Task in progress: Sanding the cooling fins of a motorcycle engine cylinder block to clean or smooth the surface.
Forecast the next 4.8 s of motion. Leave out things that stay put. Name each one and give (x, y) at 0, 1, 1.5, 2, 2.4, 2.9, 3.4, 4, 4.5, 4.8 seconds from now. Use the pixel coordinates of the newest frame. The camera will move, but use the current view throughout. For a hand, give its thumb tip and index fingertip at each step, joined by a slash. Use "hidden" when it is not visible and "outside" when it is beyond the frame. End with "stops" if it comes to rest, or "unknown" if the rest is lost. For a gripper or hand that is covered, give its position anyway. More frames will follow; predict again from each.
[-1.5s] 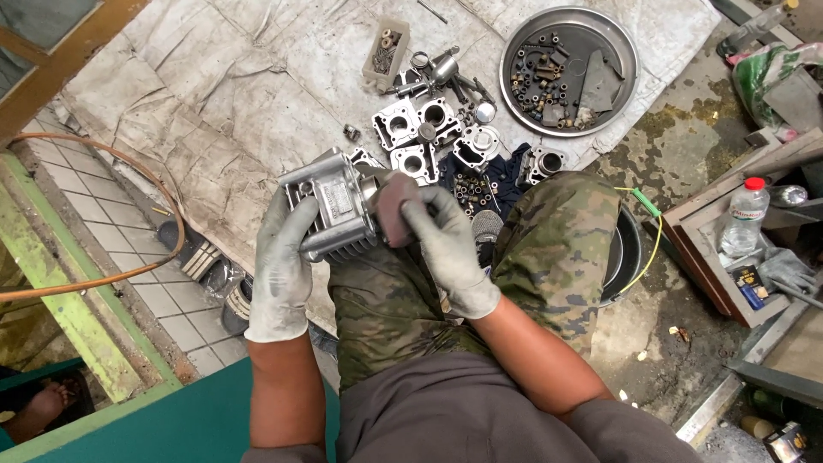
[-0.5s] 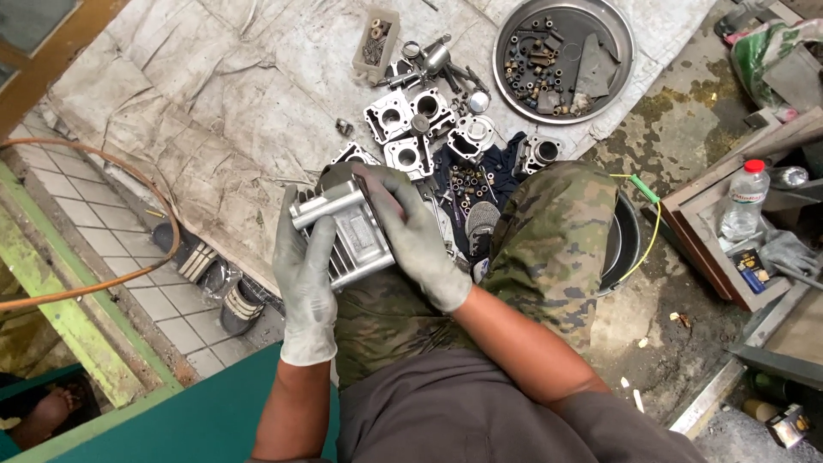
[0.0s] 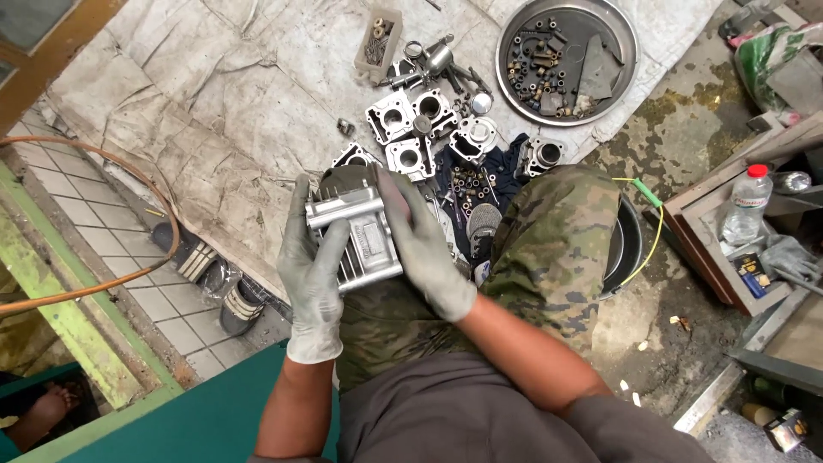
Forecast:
silver finned engine cylinder block: (352, 239) (356, 236) (345, 233) (333, 230) (337, 232) (333, 230) (334, 230) (359, 243) (343, 215) (345, 232)
reddish-brown sandpaper piece: (396, 199) (404, 209) (376, 193) (367, 183) (376, 210) (394, 238) (382, 221) (372, 178) (365, 157) (369, 175)
left hand: (346, 228)/(299, 181) (354, 221)/(302, 180) (339, 213)/(304, 174) (319, 211)/(288, 173) (325, 216)/(294, 176) (319, 213)/(290, 176) (316, 214)/(290, 178) (366, 253)/(306, 201) (382, 251)/(291, 199) (357, 261)/(276, 204)
right hand: (377, 193)/(373, 175) (390, 193)/(420, 142) (388, 230)/(372, 192) (403, 249)/(366, 196) (397, 230)/(369, 186) (395, 250)/(381, 207) (399, 248)/(371, 217) (408, 238)/(371, 180) (399, 221)/(362, 165) (404, 237)/(367, 187)

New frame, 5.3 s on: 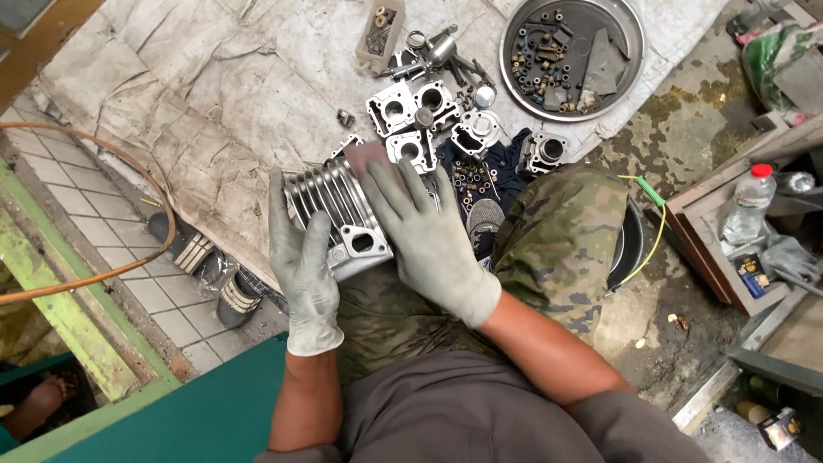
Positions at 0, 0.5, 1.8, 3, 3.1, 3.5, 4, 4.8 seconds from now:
silver finned engine cylinder block: (337, 217) (334, 216) (344, 224) (356, 232) (361, 233) stops
reddish-brown sandpaper piece: (364, 162) (353, 157) (387, 184) (395, 198) (392, 181) hidden hidden hidden
left hand: (324, 214)/(273, 174) (319, 211)/(272, 173) (347, 226)/(284, 189) (358, 249)/(295, 202) (365, 251)/(302, 201) (361, 250)/(304, 196) (376, 256)/(313, 206) (365, 248)/(305, 202)
right hand: (409, 235)/(363, 170) (400, 231)/(354, 163) (368, 183)/(410, 132) (381, 197)/(389, 160) (375, 165)/(382, 132) (386, 173)/(377, 138) (375, 179)/(382, 129) (380, 175)/(390, 122)

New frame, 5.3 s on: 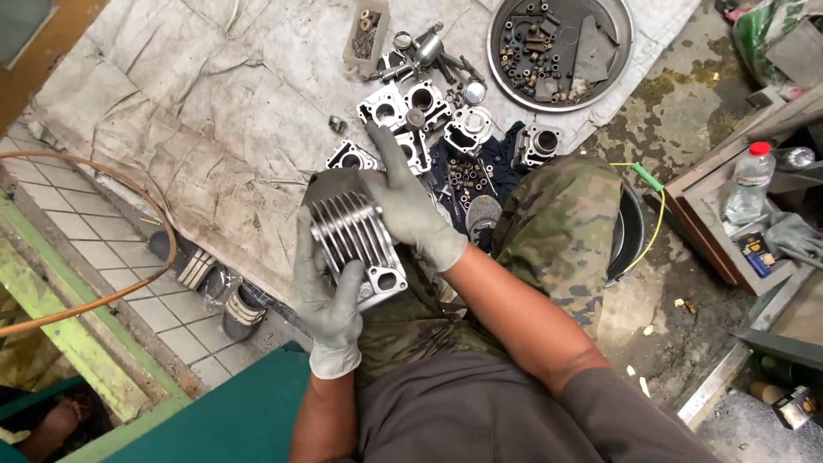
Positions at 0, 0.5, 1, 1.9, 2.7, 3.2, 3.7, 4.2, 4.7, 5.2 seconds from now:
silver finned engine cylinder block: (358, 246) (356, 247) (358, 248) (347, 243) (345, 239) (352, 237) (338, 232) (333, 209) stops
reddish-brown sandpaper piece: hidden hidden hidden (377, 192) (366, 178) (366, 173) (399, 236) (398, 232) (403, 226) (395, 219)
left hand: (361, 262)/(299, 215) (359, 261)/(300, 214) (362, 263)/(302, 217) (340, 246)/(287, 203) (343, 250)/(288, 211) (349, 246)/(293, 207) (326, 229)/(297, 179) (314, 201)/(301, 149) (317, 196)/(312, 143) (315, 192)/(320, 136)
right hand: (362, 174)/(366, 123) (363, 189)/(361, 137) (361, 189)/(366, 149) (370, 183)/(373, 149) (366, 171)/(378, 124) (371, 174)/(383, 132) (388, 227)/(394, 205) (388, 204)/(393, 188) (389, 213)/(385, 211) (383, 241)/(377, 228)

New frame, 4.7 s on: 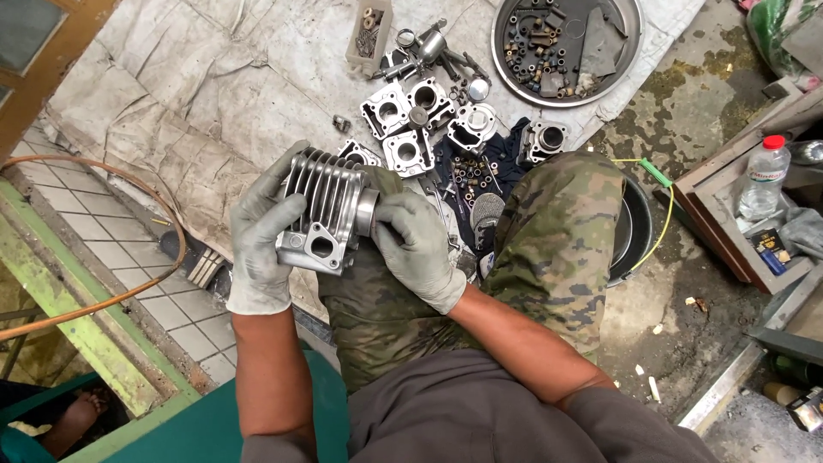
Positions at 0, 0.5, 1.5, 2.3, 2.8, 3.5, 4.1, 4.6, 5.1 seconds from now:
silver finned engine cylinder block: (321, 211) (321, 213) (312, 203) (322, 207) (322, 214) (318, 215) (304, 199) (309, 195) (306, 204)
reddish-brown sandpaper piece: (390, 231) (382, 224) hidden (359, 257) hidden hidden hidden hidden hidden
left hand: (300, 204)/(295, 150) (298, 201)/(303, 144) (350, 234)/(238, 178) (351, 230)/(269, 177) (341, 230)/(260, 181) (333, 227)/(254, 193) (316, 211)/(235, 183) (326, 202)/(245, 173) (325, 219)/(239, 186)
right hand: (375, 219)/(371, 216) (371, 247)/(364, 234) (355, 239)/(352, 230) (369, 264)/(371, 251) (352, 266)/(368, 262) (348, 260)/(371, 257) (352, 256)/(358, 254) (370, 260)/(353, 230) (341, 253)/(358, 250)

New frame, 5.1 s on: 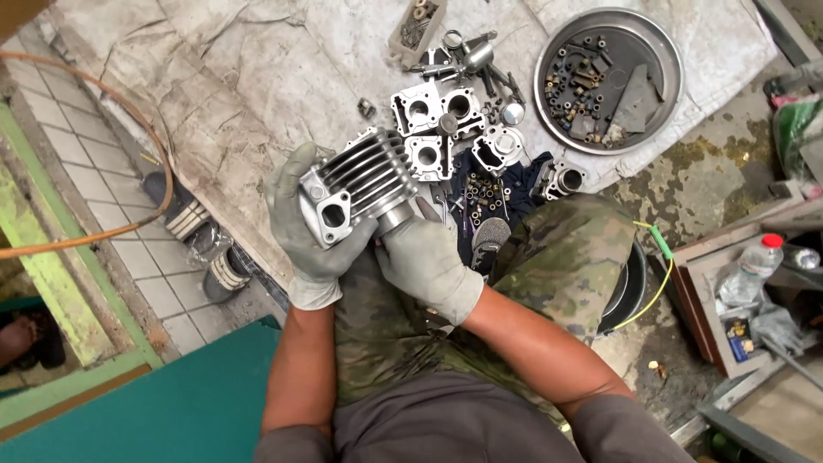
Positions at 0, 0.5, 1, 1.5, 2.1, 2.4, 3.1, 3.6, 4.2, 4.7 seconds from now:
silver finned engine cylinder block: (358, 184) (328, 218) (352, 210) (364, 189) (380, 193) (376, 185) (371, 185) (359, 178) (365, 176) (358, 169)
left hand: (382, 206)/(306, 149) (361, 245)/(267, 189) (370, 233)/(291, 184) (384, 204)/(311, 151) (395, 209)/(333, 151) (395, 215)/(329, 147) (387, 212)/(320, 148) (375, 201)/(306, 143) (379, 201)/(311, 138) (366, 189)/(299, 132)
right hand: (372, 240)/(390, 242) (359, 271)/(373, 272) (363, 255)/(381, 254) (376, 239)/(389, 242) (391, 260)/(399, 249) (399, 268)/(397, 235) (393, 263)/(388, 224) (393, 273)/(385, 224) (375, 249)/(384, 232) (375, 237)/(385, 235)

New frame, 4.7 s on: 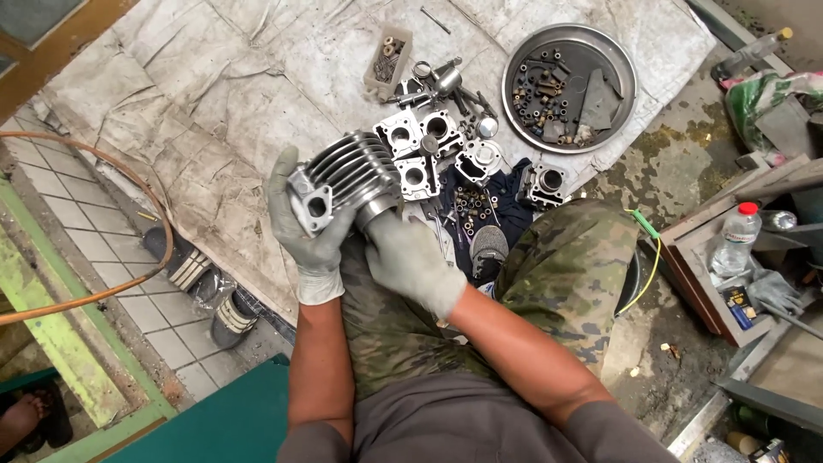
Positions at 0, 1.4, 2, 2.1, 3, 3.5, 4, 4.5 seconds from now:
reddish-brown sandpaper piece: hidden (375, 261) (371, 228) (373, 229) (380, 237) (383, 242) (385, 237) (393, 228)
left hand: (354, 197)/(287, 153) (350, 202)/(284, 161) (353, 201)/(287, 165) (352, 201)/(289, 168) (364, 199)/(294, 165) (365, 197)/(297, 167) (354, 200)/(290, 171) (367, 202)/(299, 167)
right hand: (369, 245)/(379, 244) (393, 283)/(365, 231) (358, 259)/(352, 244) (355, 258)/(337, 235) (394, 243)/(376, 224) (379, 276)/(367, 249) (400, 271)/(372, 232) (403, 258)/(371, 220)

